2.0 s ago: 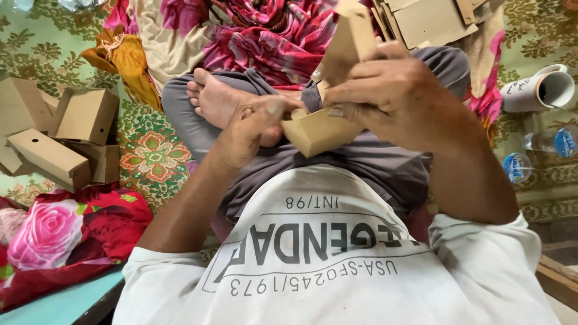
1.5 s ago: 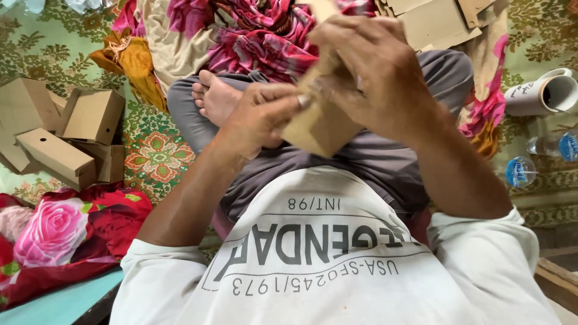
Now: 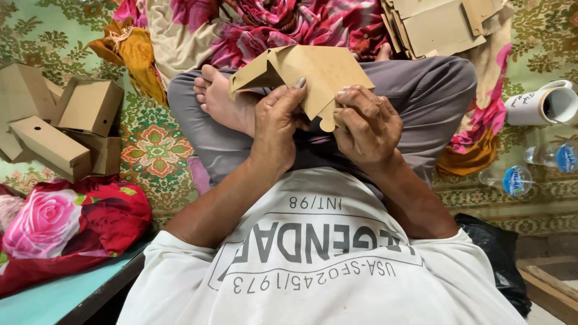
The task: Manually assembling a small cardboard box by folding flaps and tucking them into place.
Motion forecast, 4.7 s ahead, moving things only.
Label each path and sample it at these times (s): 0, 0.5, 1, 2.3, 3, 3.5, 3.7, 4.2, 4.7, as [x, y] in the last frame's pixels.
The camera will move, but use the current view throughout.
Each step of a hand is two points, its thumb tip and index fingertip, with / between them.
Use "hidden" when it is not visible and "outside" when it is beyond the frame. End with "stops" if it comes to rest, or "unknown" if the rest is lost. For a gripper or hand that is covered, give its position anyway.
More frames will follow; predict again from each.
left hand: [303, 84]/[304, 103] [295, 77]/[297, 97] [300, 83]/[300, 101] [298, 83]/[300, 99] [319, 94]/[318, 114] [330, 92]/[328, 108] [329, 97]/[325, 115] [327, 99]/[320, 115] [330, 107]/[330, 115]
right hand: [336, 107]/[334, 114] [330, 110]/[330, 114] [331, 109]/[331, 112] [321, 122]/[330, 101] [338, 109]/[349, 95] [367, 102]/[371, 107] [366, 104]/[369, 111] [363, 112]/[369, 117] [352, 109]/[359, 102]

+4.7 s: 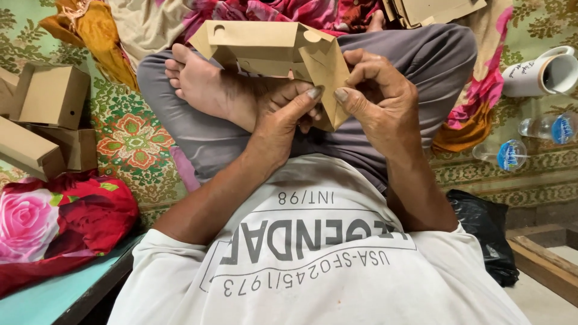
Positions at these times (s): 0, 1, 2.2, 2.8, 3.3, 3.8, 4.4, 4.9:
small brown cardboard box: [284, 56] [273, 97] [290, 71] [294, 62] [292, 63] [286, 65] [279, 74] [280, 83]
left hand: [316, 90]/[316, 99] [325, 151]/[313, 142] [311, 92]/[314, 87] [302, 78]/[313, 85] [294, 75]/[305, 87] [307, 90]/[309, 83] [314, 91]/[307, 97] [305, 110]/[299, 118]
right hand: [340, 93]/[347, 84] [336, 90]/[334, 92] [329, 70]/[327, 65] [326, 74]/[322, 78] [323, 88]/[330, 80] [322, 90]/[326, 83] [314, 103]/[314, 93] [336, 98]/[333, 96]

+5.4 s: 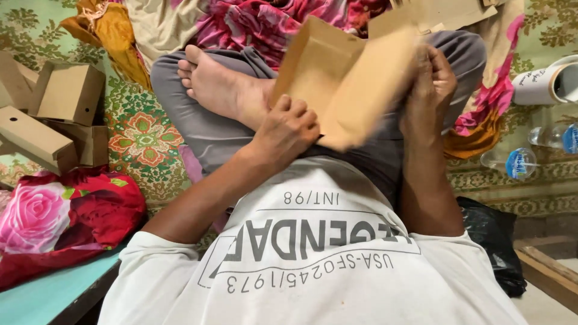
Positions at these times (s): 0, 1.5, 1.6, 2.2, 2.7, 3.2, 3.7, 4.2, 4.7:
small brown cardboard box: [348, 79] [355, 96] [353, 96] [349, 97] [335, 99] [319, 88] [316, 87] [321, 84] [304, 82]
left hand: [312, 126]/[309, 129] [312, 117]/[307, 128] [313, 117]/[306, 127] [318, 119]/[312, 119] [327, 92]/[332, 74] [319, 97]/[330, 87] [326, 99]/[334, 99] [333, 121]/[331, 119] [357, 111]/[352, 122]
right hand: [422, 52]/[410, 50] [450, 55]/[417, 50] [451, 60]/[416, 50] [413, 89]/[416, 56] [378, 125]/[380, 99] [353, 143]/[361, 140] [356, 133]/[390, 118] [362, 115]/[380, 108] [342, 123]/[361, 121]

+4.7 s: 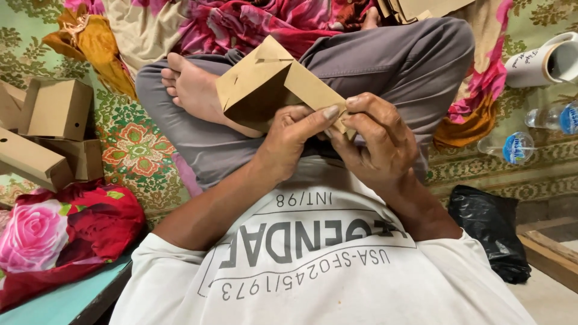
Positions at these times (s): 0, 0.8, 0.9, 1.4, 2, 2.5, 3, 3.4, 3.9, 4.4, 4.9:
small brown cardboard box: [284, 83] [282, 79] [284, 81] [332, 45] [323, 59] [324, 63] [328, 59] [327, 58] [325, 56] [322, 56] [338, 49]
left hand: [342, 108]/[338, 119] [333, 110]/[327, 122] [336, 110]/[326, 126] [350, 128]/[333, 134] [318, 130]/[308, 137] [307, 123]/[302, 129] [311, 112]/[310, 112] [315, 107]/[316, 109] [317, 107]/[316, 109] [324, 107]/[322, 108] [336, 105]/[337, 111]
right hand: [327, 122]/[345, 119] [330, 134]/[347, 110] [334, 132]/[349, 109] [330, 138]/[344, 130] [337, 132]/[326, 102] [334, 117]/[329, 112] [349, 101]/[347, 97] [348, 103]/[354, 83] [350, 101]/[366, 71] [354, 98]/[379, 62] [371, 91]/[387, 51]

